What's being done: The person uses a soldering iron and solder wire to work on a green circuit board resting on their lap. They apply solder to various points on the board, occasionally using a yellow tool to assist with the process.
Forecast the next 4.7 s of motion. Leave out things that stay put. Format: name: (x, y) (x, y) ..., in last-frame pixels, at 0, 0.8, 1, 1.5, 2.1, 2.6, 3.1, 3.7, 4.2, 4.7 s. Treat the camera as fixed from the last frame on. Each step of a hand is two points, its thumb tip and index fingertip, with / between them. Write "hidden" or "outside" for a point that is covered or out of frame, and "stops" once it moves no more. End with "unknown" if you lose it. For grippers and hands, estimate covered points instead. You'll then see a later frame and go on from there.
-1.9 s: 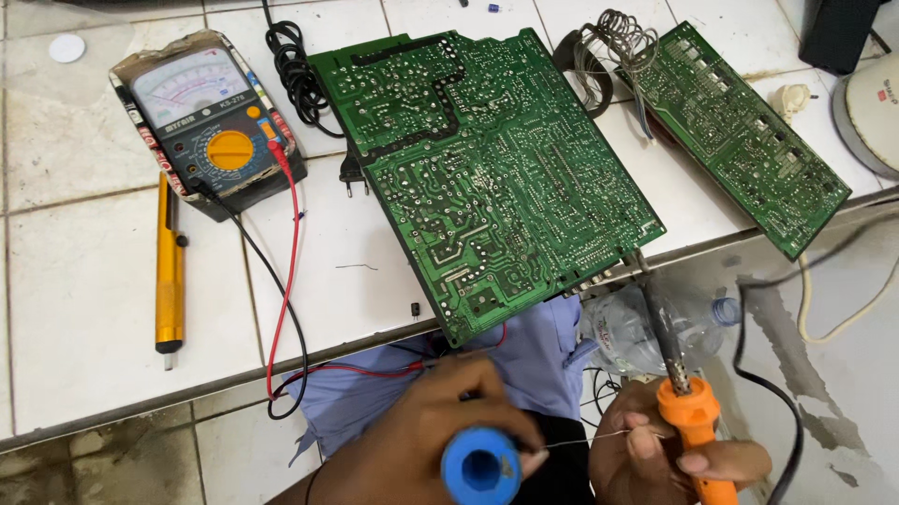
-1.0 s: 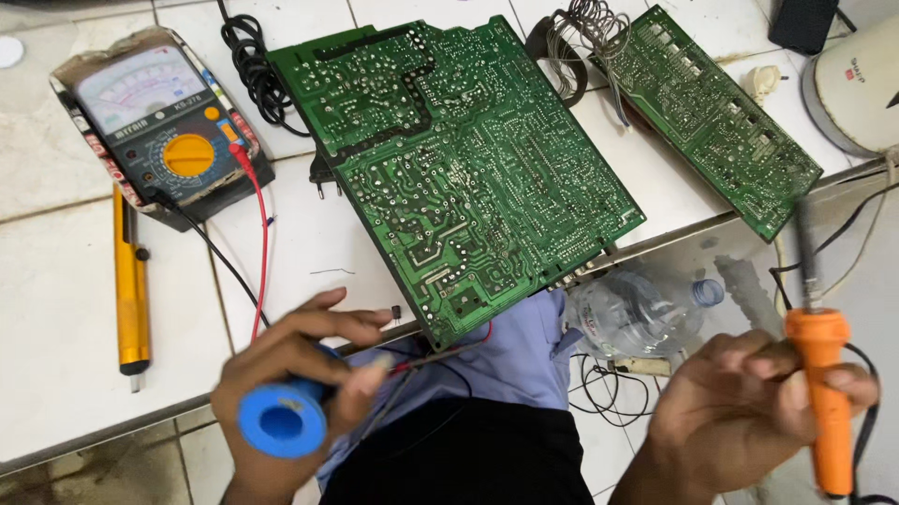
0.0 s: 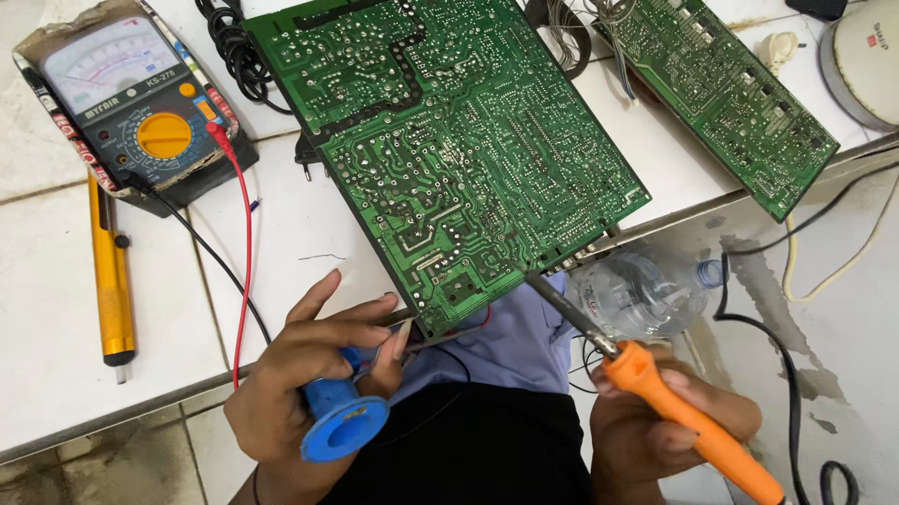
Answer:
orange soldering iron: (635, 369) (593, 349) (598, 354) (593, 350) (590, 350) (592, 348) (613, 350) (597, 348) (605, 341) (607, 330)
blue solder wire spool: (337, 410) (335, 413) (339, 412) (346, 406) (356, 403) (358, 400) (356, 397) (354, 393) (356, 390) (374, 379)
left hand: (400, 343)/(342, 374) (393, 342)/(340, 377) (398, 341)/(346, 376) (401, 340)/(353, 372) (409, 331)/(363, 363) (413, 328)/(370, 368) (410, 327)/(368, 362) (410, 319)/(365, 355) (403, 320)/(367, 358) (415, 313)/(380, 344)
right hand: (682, 437)/(687, 388) (632, 399)/(643, 360) (639, 406)/(645, 361) (637, 396)/(642, 359) (630, 394)/(634, 363) (629, 388)/(634, 358) (657, 395)/(660, 362) (642, 383)/(645, 358) (649, 373)/(649, 348) (652, 360)/(653, 331)

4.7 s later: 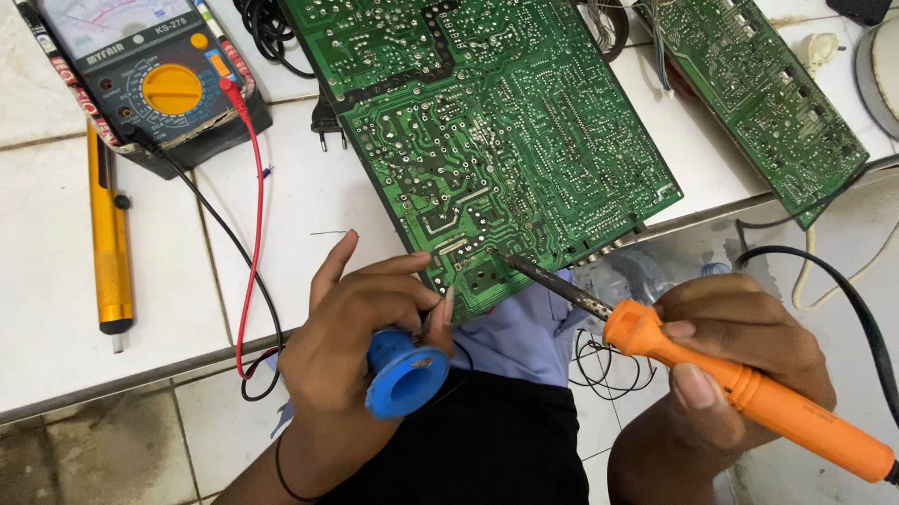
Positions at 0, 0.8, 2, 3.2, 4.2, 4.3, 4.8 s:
orange soldering iron: (638, 330) (638, 323) (627, 276) (559, 223) (622, 332) (617, 335) (601, 344)
blue solder wire spool: (400, 368) (433, 326) (353, 287) (345, 293) (353, 302) stops
left hand: (444, 300)/(409, 332) (459, 279)/(447, 294) (406, 230)/(379, 243) stops
right hand: (685, 364)/(688, 334) (690, 354)/(693, 326) (665, 270)/(677, 263) (559, 187)/(603, 201) (655, 356)/(667, 337) (651, 359)/(662, 339) (629, 372)/(639, 356)

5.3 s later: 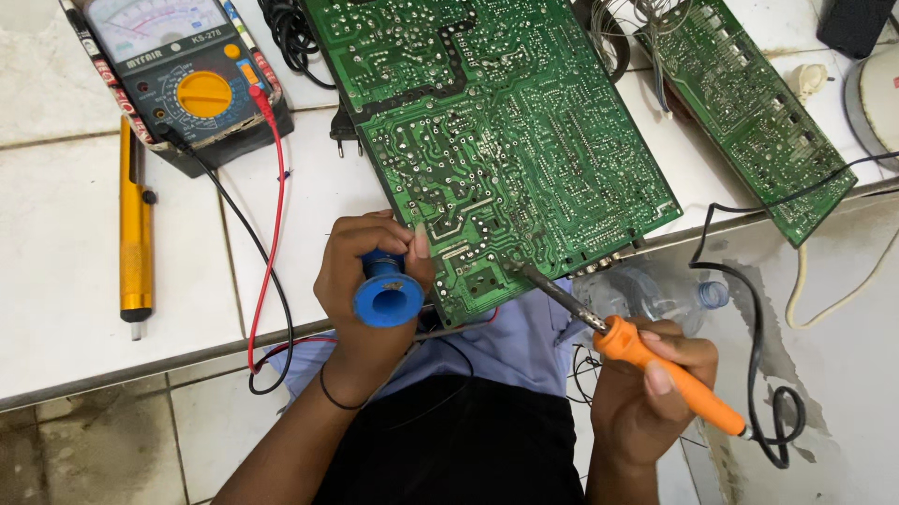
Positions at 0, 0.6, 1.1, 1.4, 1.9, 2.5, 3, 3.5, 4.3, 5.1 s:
orange soldering iron: (620, 341) (620, 343) (608, 333) (609, 335) (608, 334) (610, 334) (607, 332) (609, 328) (607, 329) (680, 327)
blue solder wire spool: (385, 288) (362, 281) (349, 229) stops
yellow desoldering pump: (135, 227) (135, 227) (135, 227) (119, 203) outside (100, 285) (113, 263) (177, 204) (434, 103) (202, 190)
left hand: (416, 235)/(399, 247) (413, 240)/(380, 231) (390, 273)/(309, 200) (200, 205)/(117, 188) outside outside/(168, 315) (37, 253)/(106, 228) (148, 206)/(193, 142) (469, 138)/(475, 108) unknown
right hand: (651, 370)/(652, 347) (649, 372)/(657, 349) (641, 362)/(648, 338) (642, 363)/(649, 337) (644, 361)/(646, 336) (645, 366)/(650, 338) (639, 361)/(646, 340) (642, 359)/(647, 335) (640, 359)/(644, 334) (729, 354)/(731, 334)

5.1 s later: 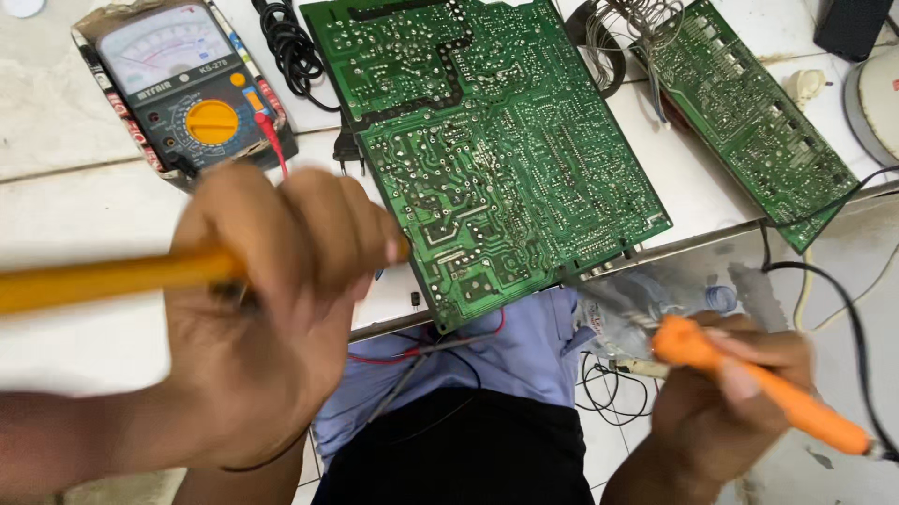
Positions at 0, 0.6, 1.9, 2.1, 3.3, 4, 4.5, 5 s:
orange soldering iron: (681, 342) (622, 345) (622, 357) (621, 353) (615, 350) (611, 350) (614, 351) (796, 336)
yellow desoldering pump: (211, 267) (194, 223) (385, 126) (390, 129) (376, 132) (405, 136) (449, 147) (578, 411)
right hand: (731, 369)/(732, 349) (668, 378)/(669, 348) (661, 390)/(673, 372) (660, 388)/(668, 366) (655, 386)/(662, 362) (650, 382)/(657, 362) (662, 381)/(666, 357) (852, 368)/(832, 368)

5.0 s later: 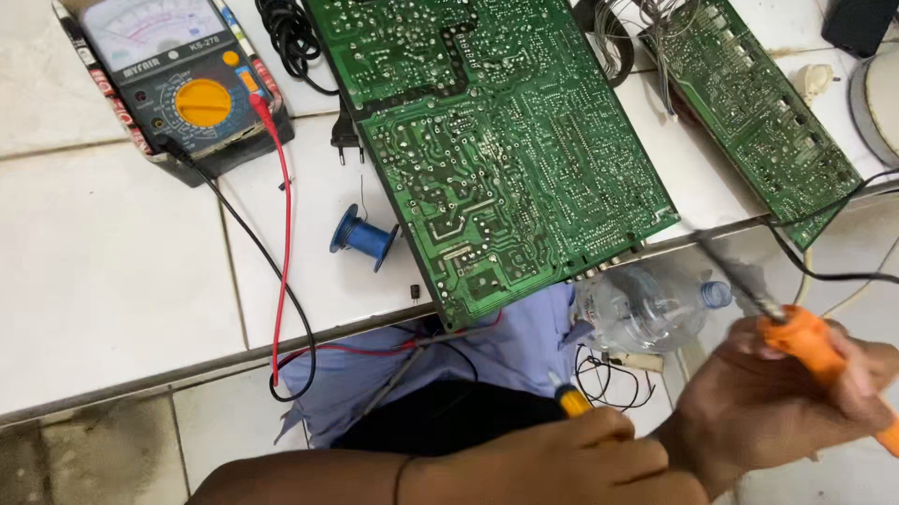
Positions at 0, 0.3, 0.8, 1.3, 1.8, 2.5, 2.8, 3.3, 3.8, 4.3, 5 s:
orange soldering iron: (798, 334) (660, 349) (623, 341) (614, 347) (613, 352) (653, 342) (745, 341) (650, 358) (676, 354) (686, 313) (675, 307)
yellow desoldering pump: (577, 407) (565, 465) (554, 415) (424, 353) (458, 147) (474, 153) (599, 441) (584, 465) (498, 477) (414, 350) (473, 365)
large green circuit board: (489, 136) (489, 136) (489, 136) (489, 136) (489, 136) (489, 136) (489, 136) (489, 136) (489, 136) (492, 118) (489, 112)
left hand: (664, 489)/(681, 489) outside/(563, 482) (569, 425)/(551, 391) (458, 398)/(482, 319) (488, 209)/(495, 122) (510, 223)/(520, 183) (655, 490)/(646, 483) outside/(562, 470) (507, 503)/(509, 476) (459, 339)/(449, 350) (524, 347)/(502, 357)
right hand: (854, 368)/(833, 366) (710, 380)/(709, 354) (662, 372)/(668, 351) (649, 379)/(653, 355) (644, 380)/(649, 357) (707, 369)/(712, 347) (810, 380)/(795, 366) (702, 395)/(695, 375) (737, 387)/(715, 363) (747, 332)/(721, 319) (737, 309)/(709, 304)

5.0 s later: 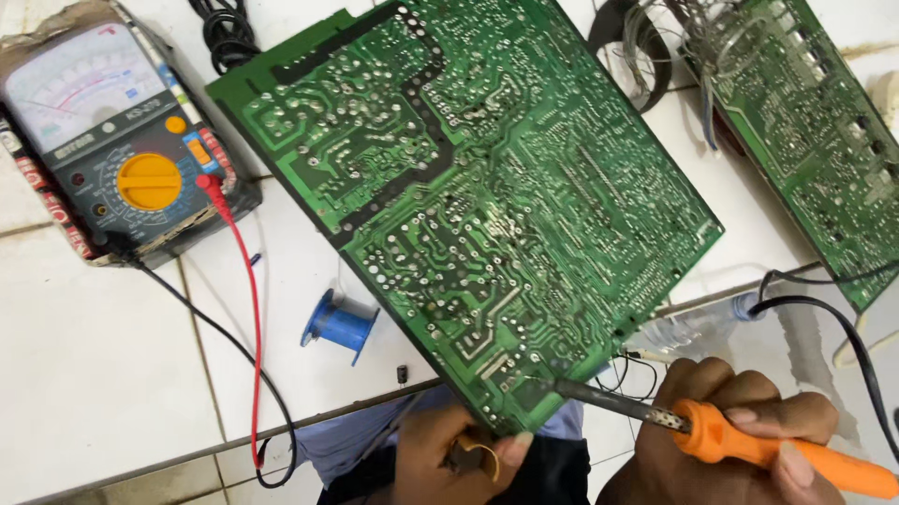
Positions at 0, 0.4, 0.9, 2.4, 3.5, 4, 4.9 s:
orange soldering iron: (705, 431) (687, 453) (681, 466) (647, 475) (626, 494) (624, 487) (624, 483)
blue solder wire spool: (339, 327) (339, 327) (339, 327) (339, 327) (339, 327) (339, 327) (294, 374)
yellow desoldering pump: (471, 452) (463, 450) (465, 449) (465, 465) outside outside outside
large green circuit board: (480, 201) (479, 211) (478, 211) (476, 207) (493, 222) stops
left hand: (526, 434)/(503, 441) (515, 431)/(477, 446) (523, 441)/(486, 448) (515, 436)/(484, 453) (171, 394)/(154, 336) (362, 374)/(272, 308) (308, 403)/(297, 351)
right hand: (783, 456)/(748, 434) (762, 486)/(736, 461) (752, 504)/(731, 477) outside/(696, 495) outside outside/(663, 504) outside/(665, 502)

